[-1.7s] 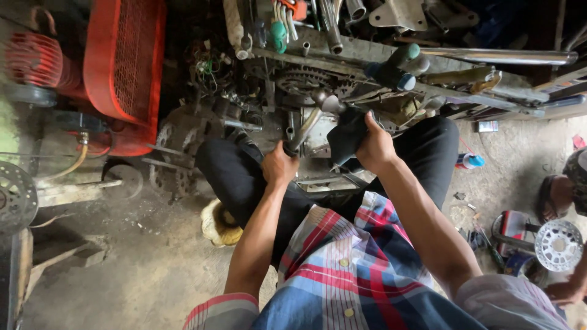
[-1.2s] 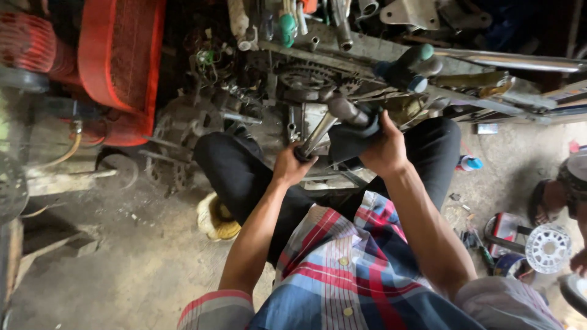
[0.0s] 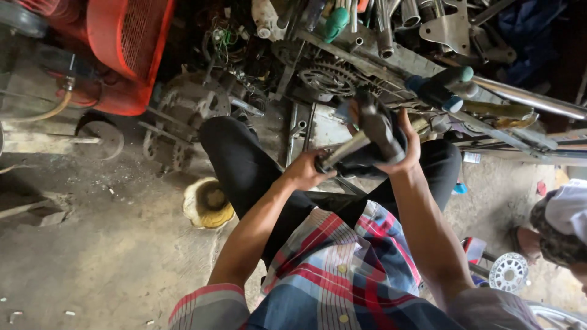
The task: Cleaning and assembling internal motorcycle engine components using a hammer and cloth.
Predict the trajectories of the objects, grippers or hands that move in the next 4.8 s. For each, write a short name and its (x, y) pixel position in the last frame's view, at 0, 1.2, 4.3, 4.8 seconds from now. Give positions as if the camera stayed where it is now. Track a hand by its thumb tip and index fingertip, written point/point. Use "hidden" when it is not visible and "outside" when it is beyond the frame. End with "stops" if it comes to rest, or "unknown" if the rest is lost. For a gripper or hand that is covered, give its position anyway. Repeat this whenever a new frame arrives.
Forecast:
steel ball-peen hammer: (352, 145) (343, 136) (364, 138) (369, 152)
dark blue-grey cloth: (371, 151) (380, 154) (389, 166) (384, 153)
left hand: (334, 173)/(329, 159) (334, 175)/(329, 160) (350, 158)/(337, 151) (356, 168)/(344, 161)
right hand: (407, 105)/(364, 98) (419, 119)/(379, 108) (441, 172)/(408, 158) (437, 133)/(406, 122)

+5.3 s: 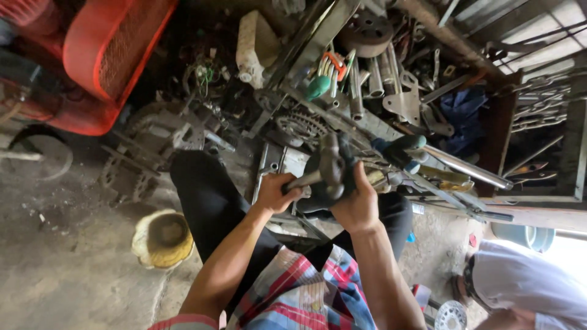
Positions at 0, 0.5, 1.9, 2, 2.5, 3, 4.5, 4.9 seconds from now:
steel ball-peen hammer: (312, 177) (285, 157) (295, 183) (293, 184) (295, 175) (285, 177) (294, 190) (288, 168)
dark blue-grey cloth: (336, 180) (309, 183) (315, 149) (316, 157) (323, 149) (315, 165) (322, 175) (322, 175)
left hand: (302, 191)/(295, 186) (289, 179)/(283, 173) (290, 200)/(285, 196) (291, 206)/(287, 203) (287, 190)/(278, 190) (284, 200)/(279, 196) (275, 185)/(277, 176) (280, 179)/(275, 168)
right hand: (362, 162)/(336, 153) (315, 203)/(317, 178) (345, 132)/(315, 142) (346, 133)/(317, 141) (339, 138)/(318, 141) (334, 143)/(304, 136) (342, 164)/(317, 165) (346, 155)/(319, 149)

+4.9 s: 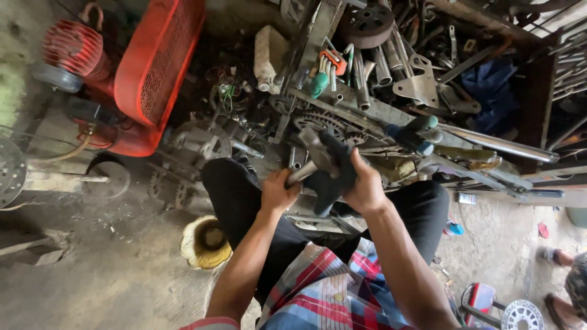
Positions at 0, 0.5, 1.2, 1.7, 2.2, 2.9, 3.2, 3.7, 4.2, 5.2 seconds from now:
steel ball-peen hammer: (305, 171) (302, 161) (307, 178) (288, 178) (293, 181) (292, 209) (300, 205) (298, 202) (308, 201) (298, 201)
dark blue-grey cloth: (334, 172) (343, 163) (347, 160) (323, 176) (343, 172) (315, 171) (302, 163) (306, 164) (303, 176) (291, 185)
left hand: (299, 181)/(292, 172) (297, 174)/(290, 170) (304, 199)/(301, 199) (282, 193)/(295, 199) (290, 192)/(297, 197) (280, 187)/(299, 209) (289, 191)/(306, 208) (277, 190)/(300, 204) (293, 195)/(316, 212) (310, 241)/(303, 240)
right hand: (354, 150)/(328, 148) (336, 170)/(335, 156) (377, 159)/(348, 136) (324, 196)/(316, 180) (327, 178)/(327, 167) (303, 191)/(303, 185) (293, 188)/(287, 177) (297, 178)/(311, 166) (318, 164)/(302, 167) (303, 174)/(291, 160)

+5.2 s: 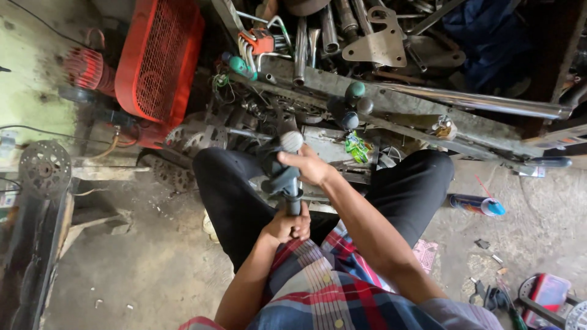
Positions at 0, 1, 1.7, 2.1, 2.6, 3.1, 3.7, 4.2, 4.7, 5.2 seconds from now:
steel ball-peen hammer: (292, 183) (294, 184) (294, 174) (267, 164) (268, 172) (284, 180) (272, 186) (258, 191) (256, 190) (253, 192)
dark blue-grey cloth: (278, 169) (298, 185) (287, 177) (310, 158) (304, 170) (298, 172) (307, 167) (309, 167) (309, 160) (309, 172)
left hand: (305, 221)/(301, 220) (275, 206)/(268, 157) (272, 175)/(262, 176) (241, 188)/(242, 195) (238, 201)/(242, 206) (261, 203)/(265, 207) (235, 211)/(235, 215) (216, 210)/(214, 213) (221, 209)/(220, 213) (213, 205)/(213, 213)
right hand: (285, 157)/(279, 144) (295, 196)/(303, 186) (302, 184)/(297, 171) (321, 156)/(318, 154) (315, 159)/(302, 162) (302, 158)/(294, 161) (317, 145)/(297, 151) (313, 150)/(300, 157) (307, 152)/(304, 162) (305, 172)/(303, 175)

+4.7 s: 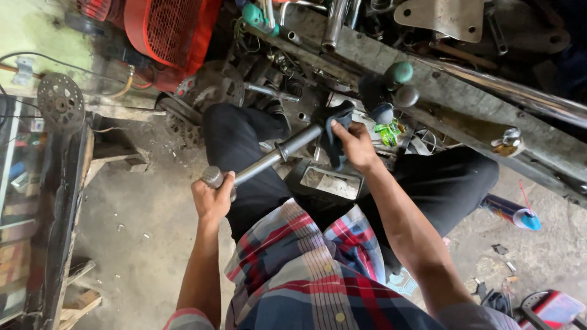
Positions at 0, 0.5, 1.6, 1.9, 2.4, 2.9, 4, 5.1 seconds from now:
steel ball-peen hammer: (272, 158) (269, 160) (275, 153) (266, 153) (237, 149) (243, 139) (278, 118) (284, 132)
dark blue-grey cloth: (336, 133) (333, 146) (327, 143) (320, 146) (321, 140) (328, 132) (304, 138) (310, 140)
left hand: (233, 174)/(231, 177) (225, 168)/(225, 175) (224, 191)/(228, 154) (216, 189)/(219, 149) (193, 171)/(201, 141) (237, 154)/(222, 124) (278, 130)/(268, 98) (261, 139)/(276, 102)
right hand: (334, 124)/(329, 134) (328, 146)/(326, 148) (327, 131)/(319, 140) (317, 139)/(314, 148) (317, 148)/(316, 146) (317, 163)/(314, 147) (299, 150)/(298, 109) (301, 169)/(293, 128)

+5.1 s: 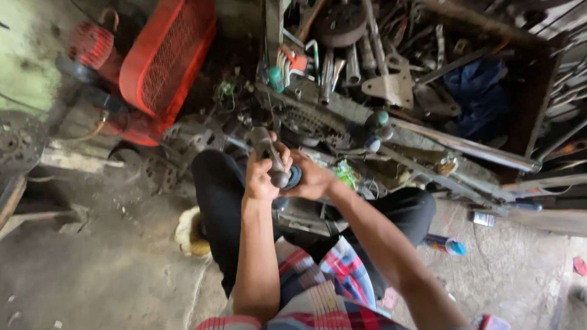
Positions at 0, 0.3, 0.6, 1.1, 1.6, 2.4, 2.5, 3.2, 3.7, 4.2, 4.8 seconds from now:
steel ball-peen hammer: (276, 165) (277, 160) (279, 161) (279, 162) (265, 158) (272, 173) (270, 173) (260, 166) (259, 166) (262, 157) (257, 170)
dark blue-grey cloth: (293, 176) (289, 166) (290, 167) (293, 169) (293, 162) (312, 170) (311, 166) (296, 172) (293, 178) (294, 185) (283, 187)
left hand: (266, 164)/(276, 138) (257, 149)/(257, 136) (262, 151)/(257, 130) (265, 155)/(266, 131) (249, 149)/(247, 134) (218, 175)/(242, 138) (213, 178)/(239, 140) (195, 172)/(226, 136) (192, 164)/(227, 136) (216, 176)/(229, 123) (237, 145)/(251, 151)
right hand: (284, 200)/(277, 165) (280, 176)/(284, 153) (284, 183)/(283, 158) (283, 187)/(282, 155) (288, 178)/(299, 157) (320, 173)/(313, 163) (315, 169)/(312, 153) (294, 194)/(293, 145) (295, 207)/(284, 143) (288, 191)/(292, 172) (277, 202)/(278, 188)

